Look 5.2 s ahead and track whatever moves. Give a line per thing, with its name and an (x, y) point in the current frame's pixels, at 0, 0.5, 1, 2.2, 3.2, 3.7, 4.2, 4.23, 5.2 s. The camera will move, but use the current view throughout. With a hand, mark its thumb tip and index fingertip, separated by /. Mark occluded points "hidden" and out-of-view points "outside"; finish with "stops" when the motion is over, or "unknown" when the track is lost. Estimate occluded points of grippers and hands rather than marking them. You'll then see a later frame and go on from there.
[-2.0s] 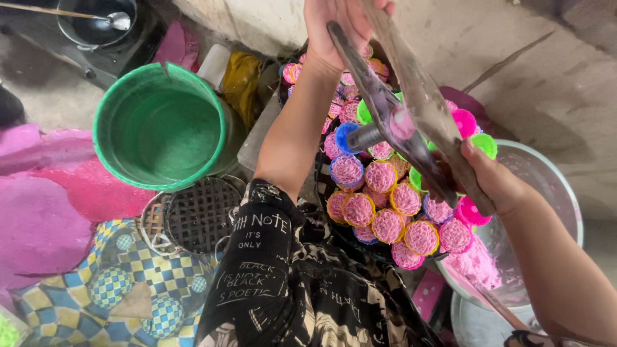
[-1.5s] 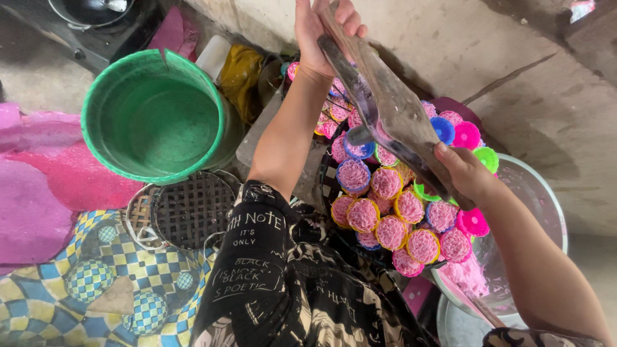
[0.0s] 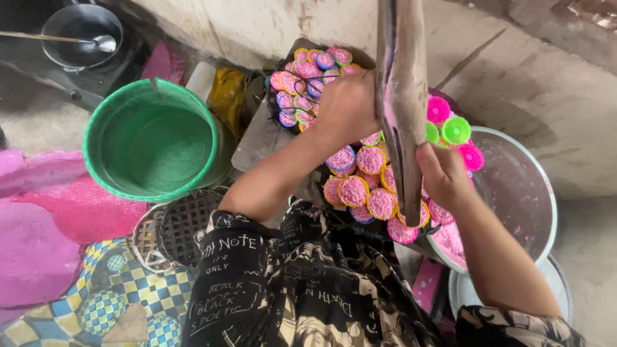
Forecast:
wooden dough press half with metal barrel: (388, 111) (443, 229) (366, 181) (335, 193) (389, 203) (392, 220) (393, 220) (393, 219) (470, 223)
wooden press handle with white plunger: (409, 104) (519, 239) outside (440, 228) (417, 247) (424, 261) (424, 261) (423, 261) (428, 253)
long wooden dough spatula: (479, 269) (479, 269) (479, 269) (469, 245) (521, 257) (496, 255) (473, 259) (477, 258) (566, 261)
left hand: (393, 114)/(381, 92) (413, 219)/(418, 210) (389, 210)/(397, 184) (379, 214)/(380, 196) (390, 227)/(400, 204) (395, 248)/(406, 212) (398, 243)/(406, 209) (399, 241)/(406, 207) (455, 222)/(462, 212)
right hand: (422, 142)/(415, 147) (474, 236)/(510, 216) outside (483, 251)/(481, 252) (540, 280)/(549, 276) (506, 264)/(510, 268) (482, 268)/(486, 271) (486, 269)/(489, 273) (564, 268)/(563, 251)

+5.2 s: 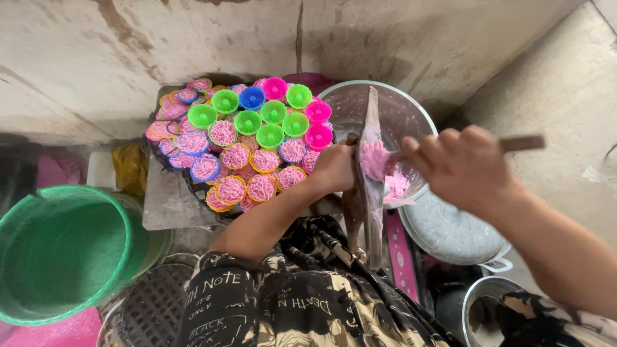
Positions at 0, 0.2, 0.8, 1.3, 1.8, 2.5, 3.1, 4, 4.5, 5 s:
wooden dough press half with metal barrel: (369, 164) (361, 160) (365, 161) (341, 155) (344, 155) (352, 161) (348, 150) (336, 149) (292, 143) (253, 133)
wooden press handle with white plunger: (353, 207) (344, 206) (360, 212) (360, 195) (366, 207) (366, 203) (366, 198) (355, 205) (338, 202) (322, 209)
long wooden dough spatula: (439, 151) (444, 169) (453, 153) (457, 160) (449, 168) (438, 179) (418, 173) (400, 181) (434, 157) (378, 137)
left hand: (357, 170)/(359, 158) (348, 162)/(347, 154) (360, 166)/(359, 151) (342, 167)/(341, 155) (348, 169)/(343, 153) (344, 168)/(342, 159) (347, 161)/(342, 153) (335, 160)/(333, 151) (323, 174)/(323, 156) (285, 164)/(285, 146)
right hand: (422, 157)/(415, 144) (445, 167)/(436, 155) (464, 158)/(476, 156) (461, 167)/(470, 152) (457, 175)/(467, 156) (437, 178)/(425, 167) (424, 185)/(432, 174) (408, 190)/(414, 179) (438, 176)/(441, 169) (380, 149)/(388, 135)

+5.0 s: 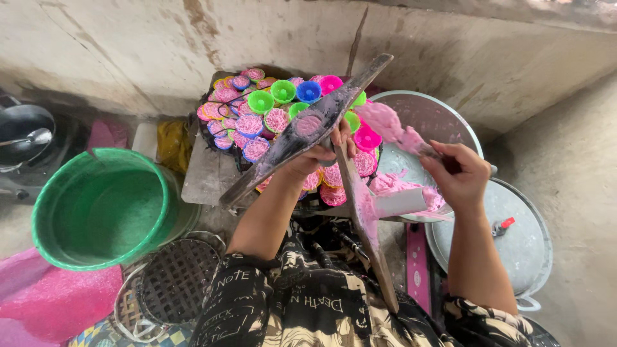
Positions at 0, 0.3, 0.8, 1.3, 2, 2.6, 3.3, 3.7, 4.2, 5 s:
wooden dough press half with metal barrel: (308, 124) (279, 120) (267, 137) (236, 130) (241, 164) (222, 152) (302, 147) (317, 150) (352, 156) (363, 133)
wooden press handle with white plunger: (362, 208) (344, 203) (315, 230) (337, 184) (335, 109) (333, 218) (370, 127) (348, 127) (418, 106) (392, 112)
long wooden dough spatula: (424, 147) (428, 154) (388, 205) (404, 221) (432, 210) stops
left hand: (333, 158)/(336, 142) (299, 150)/(304, 136) (270, 163)/(277, 156) (276, 152)/(272, 135) (294, 129)/(279, 127) (264, 165)/(252, 131) (302, 155)/(297, 137) (318, 156)/(317, 140) (302, 81)/outside (283, 43)/(306, 37)
right hand: (426, 161)/(436, 147) (424, 168)/(432, 151) (395, 210)/(399, 196) (420, 237)/(427, 221) (427, 203)/(436, 196) (398, 191)/(324, 200) (355, 171)/(378, 90) (344, 183)/(360, 111) (457, 175)/(388, 208) (433, 135)/(411, 154)

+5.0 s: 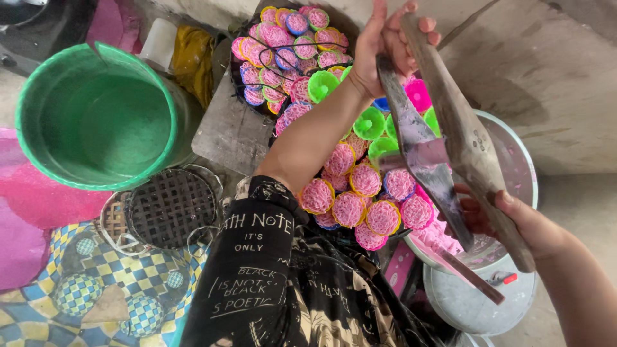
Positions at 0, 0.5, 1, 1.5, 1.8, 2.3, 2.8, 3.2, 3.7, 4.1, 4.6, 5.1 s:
wooden dough press half with metal barrel: (422, 156) (424, 150) (412, 144) (410, 118) (402, 118) (396, 112) (386, 112) (381, 116) (439, 141) (416, 249) (276, 190) (173, 222)
wooden press handle with white plunger: (469, 149) (466, 141) (446, 136) (452, 109) (433, 109) (422, 105) (410, 107) (406, 109) (468, 138) (429, 313) (534, 323) (327, 206)
left hand: outside/(411, 8) (377, 0)/(406, 13) outside/(386, 11) outside outside outside outside outside (424, 150)/(418, 142) (399, 253)/(400, 238) (309, 204)/(311, 180) (231, 218)/(223, 197)
right hand: (502, 193)/(459, 191) (490, 189)/(463, 188) (465, 184)/(455, 166) (483, 156)/(446, 176) (465, 145)/(442, 168) (452, 142)/(443, 159) (439, 148)/(432, 157) (434, 151)/(420, 159) (487, 173)/(503, 144) (410, 299)/(425, 295) outside (427, 227)/(449, 209)

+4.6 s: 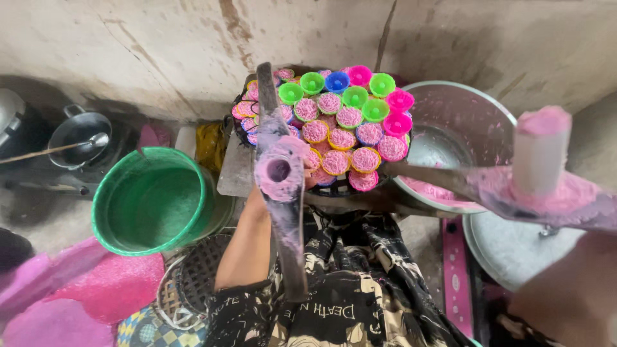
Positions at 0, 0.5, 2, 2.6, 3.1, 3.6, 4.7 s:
wooden dough press half with metal barrel: (279, 171) (201, 177) (267, 210) (333, 182) (397, 185) (386, 161) (366, 155)
wooden press handle with white plunger: (536, 193) (313, 155) (343, 213) (363, 209) (375, 214) (406, 192) (395, 209)
long wooden dough spatula: (467, 199) (467, 199) (435, 193) (502, 182) (508, 161) (513, 169) (461, 187)
left hand: (306, 172)/(303, 157) (242, 174)/(232, 158) (307, 223)/(301, 200) (345, 202)/(342, 175) (396, 190)/(392, 173) (389, 173)/(383, 156) (381, 174)/(387, 154)
right hand: (607, 215)/outside (421, 173)/(431, 150) (426, 189)/(437, 193) (526, 199)/(519, 199) (516, 175)/(517, 151) (530, 180)/(542, 157) (470, 197)/(486, 184)

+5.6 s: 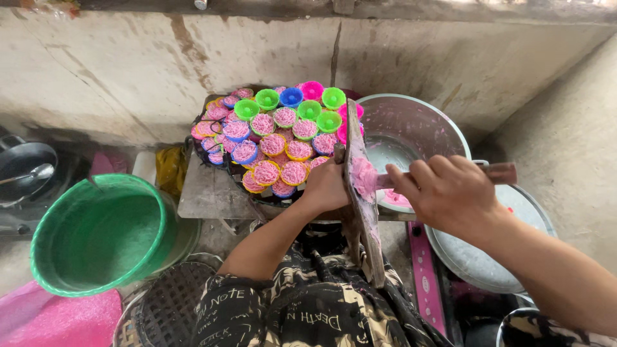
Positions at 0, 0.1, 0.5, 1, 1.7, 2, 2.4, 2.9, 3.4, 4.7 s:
wooden dough press half with metal barrel: (359, 178) (356, 178) (347, 158) (355, 172) (354, 173) (295, 156) (206, 177) (306, 196) (312, 224) (285, 230)
wooden press handle with white plunger: (349, 222) (349, 225) (375, 198) (377, 213) (374, 216) (346, 200) (297, 210) (408, 198) (361, 184) (319, 214)
long wooden dough spatula: (424, 178) (422, 186) (427, 167) (419, 184) (411, 192) (436, 159) (412, 191) stops
left hand: (357, 185)/(352, 173) (353, 186)/(347, 176) (353, 170)/(347, 155) (353, 185)/(349, 173) (353, 185)/(352, 177) (317, 179)/(317, 164) (248, 193)/(243, 174) (320, 204)/(314, 168) (322, 226)/(318, 202) (297, 243)/(285, 220)
right hand: (405, 184)/(397, 169) (410, 184)/(398, 172) (440, 187)/(442, 175) (432, 199)/(443, 189) (417, 202)/(425, 192) (448, 181)/(452, 174) (387, 187)/(390, 179) (427, 186)/(382, 194) (381, 174)/(346, 187) (387, 177)/(382, 132)

